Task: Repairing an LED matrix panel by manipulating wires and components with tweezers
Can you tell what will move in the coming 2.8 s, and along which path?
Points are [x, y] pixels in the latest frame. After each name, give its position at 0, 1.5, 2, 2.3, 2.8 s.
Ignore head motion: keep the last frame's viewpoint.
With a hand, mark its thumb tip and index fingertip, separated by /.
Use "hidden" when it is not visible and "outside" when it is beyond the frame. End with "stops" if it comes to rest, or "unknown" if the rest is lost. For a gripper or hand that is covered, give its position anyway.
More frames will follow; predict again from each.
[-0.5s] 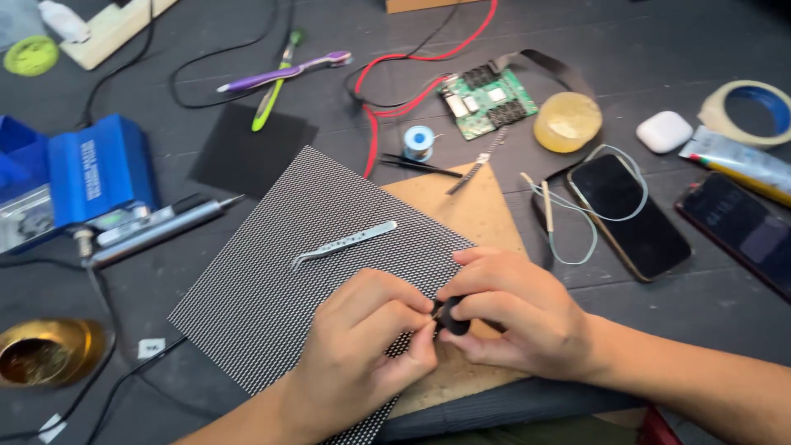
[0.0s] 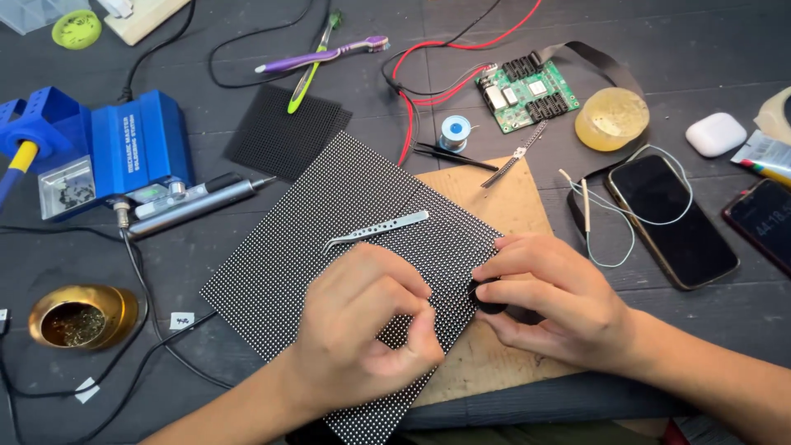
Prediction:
left hand: [428, 302]/[415, 313] [369, 274]/[342, 279] outside/[5, 205] outside outside
right hand: [483, 311]/[482, 292] [502, 270]/[504, 252] [534, 250]/[544, 241] [558, 277]/[568, 272] [621, 185]/[619, 176]

